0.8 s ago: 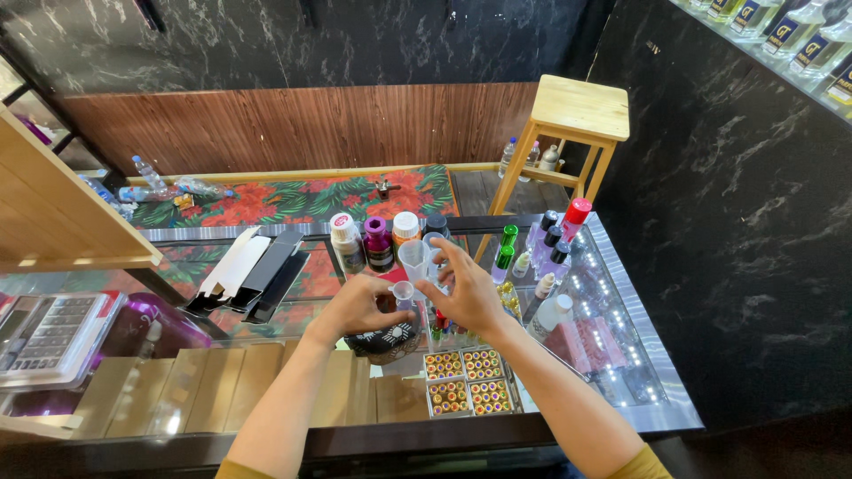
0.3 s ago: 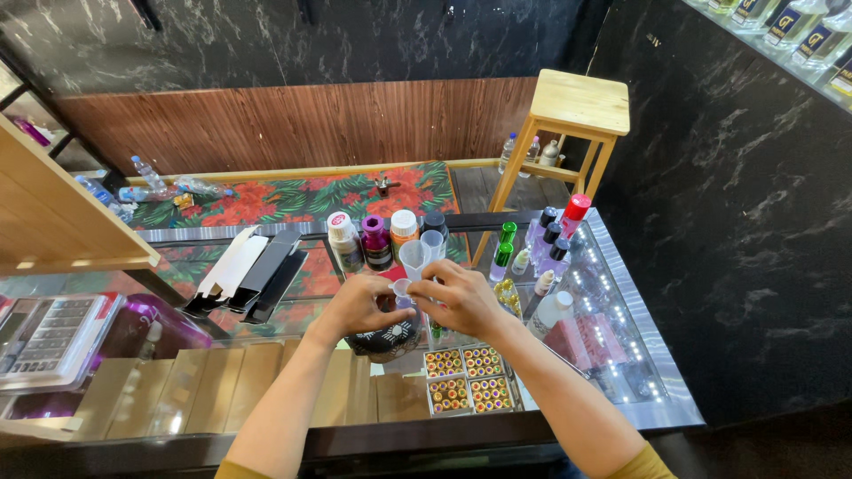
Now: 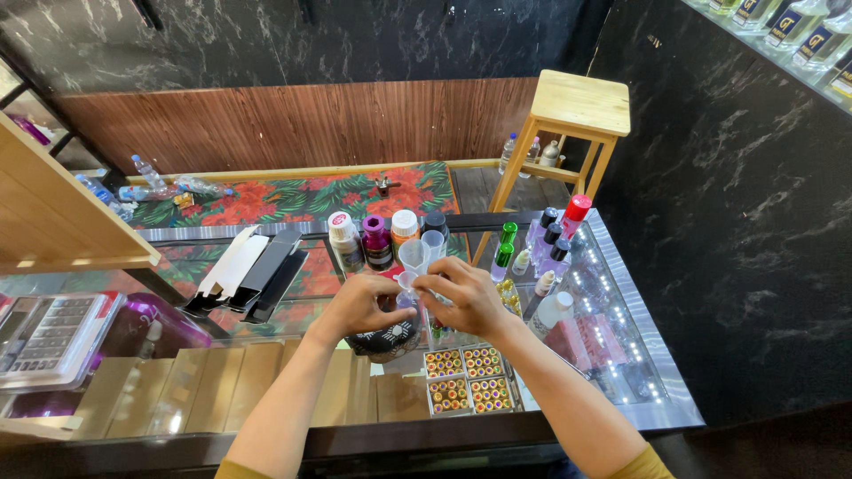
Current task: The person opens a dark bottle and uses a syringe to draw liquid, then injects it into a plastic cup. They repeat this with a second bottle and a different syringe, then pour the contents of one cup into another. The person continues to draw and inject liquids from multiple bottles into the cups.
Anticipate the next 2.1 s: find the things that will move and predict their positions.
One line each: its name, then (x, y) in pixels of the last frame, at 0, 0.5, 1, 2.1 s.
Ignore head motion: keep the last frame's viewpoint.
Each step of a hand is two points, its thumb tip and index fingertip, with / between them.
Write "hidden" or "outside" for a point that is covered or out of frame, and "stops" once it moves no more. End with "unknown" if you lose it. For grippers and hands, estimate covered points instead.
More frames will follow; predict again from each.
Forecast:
small clear plastic funnel: (406, 281) (439, 267) hidden hidden
right hand: (421, 287)/(414, 286) (443, 259)/(437, 255) (440, 285)/(435, 288) (441, 275)/(450, 276)

